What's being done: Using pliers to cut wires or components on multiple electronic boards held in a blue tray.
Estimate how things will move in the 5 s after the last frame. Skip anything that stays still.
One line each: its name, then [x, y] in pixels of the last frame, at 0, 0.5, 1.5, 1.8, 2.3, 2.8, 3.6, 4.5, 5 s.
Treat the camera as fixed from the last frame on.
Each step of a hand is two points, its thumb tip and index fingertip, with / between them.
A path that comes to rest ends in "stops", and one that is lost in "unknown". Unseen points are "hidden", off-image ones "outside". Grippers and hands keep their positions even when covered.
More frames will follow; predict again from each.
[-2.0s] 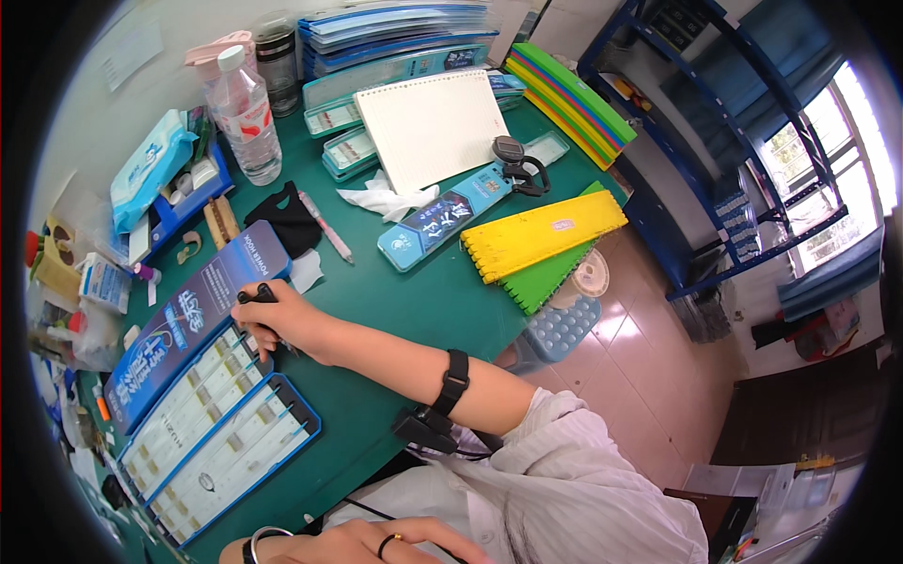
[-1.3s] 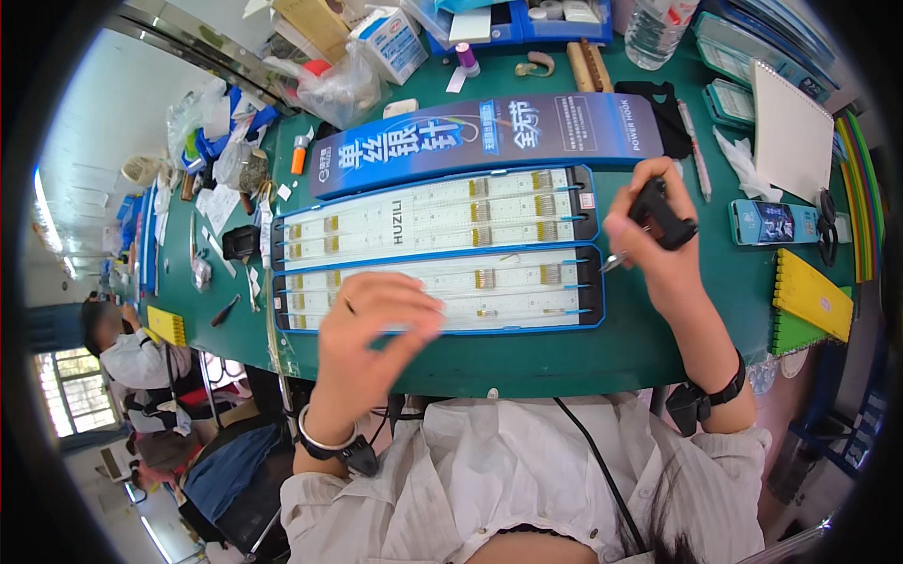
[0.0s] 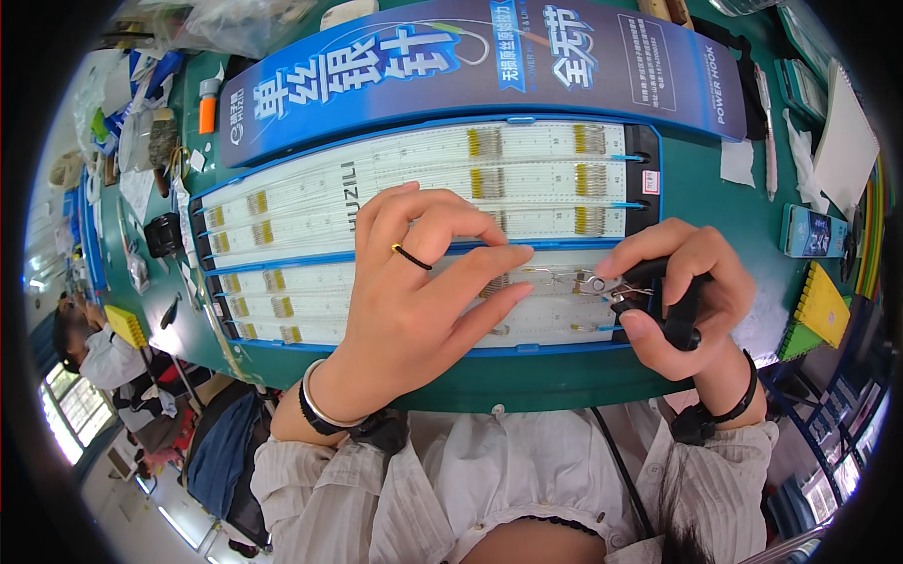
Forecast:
black-handled pliers: [635, 293] [641, 287] [665, 334] [662, 337] [662, 336] [659, 331] [661, 339] stops
fishing hook with yellow binding: [543, 271] [546, 273] [586, 321] stops
left hand: [500, 288]/[512, 261] [498, 282]/[508, 271] [513, 345]/[548, 329] [512, 345]/[558, 328] [509, 336]/[559, 325] [507, 340]/[551, 327] [512, 348]/[546, 330] [507, 351]/[531, 338] [508, 359]/[516, 345]
right hand: [615, 313]/[668, 288] [620, 305]/[672, 285] [650, 357]/[688, 338] [654, 363]/[690, 345] [658, 353]/[692, 343] [657, 352]/[691, 343] [652, 360]/[691, 348] stops

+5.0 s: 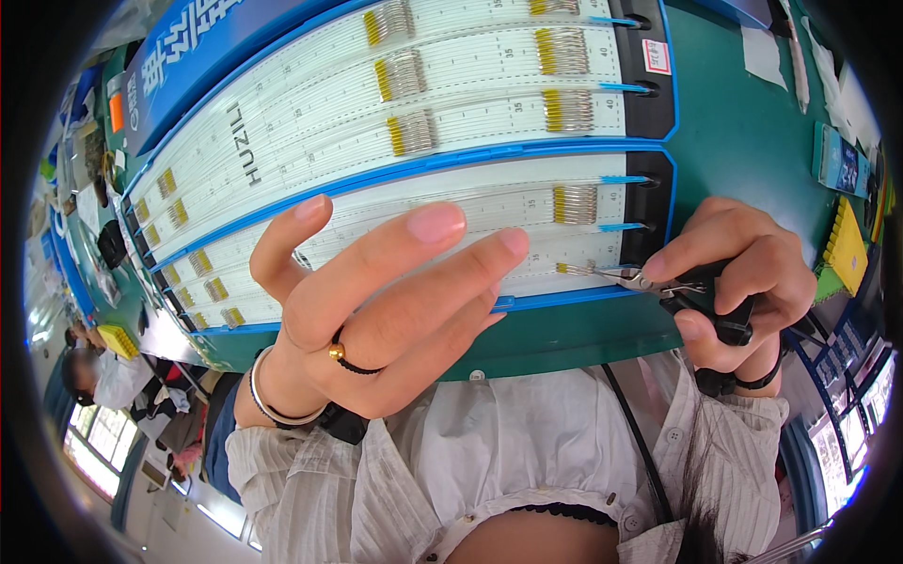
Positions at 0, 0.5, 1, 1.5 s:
left hand: [473, 317]/[477, 302] [468, 315]/[474, 304] [468, 311]/[490, 292] [465, 336]/[476, 300]

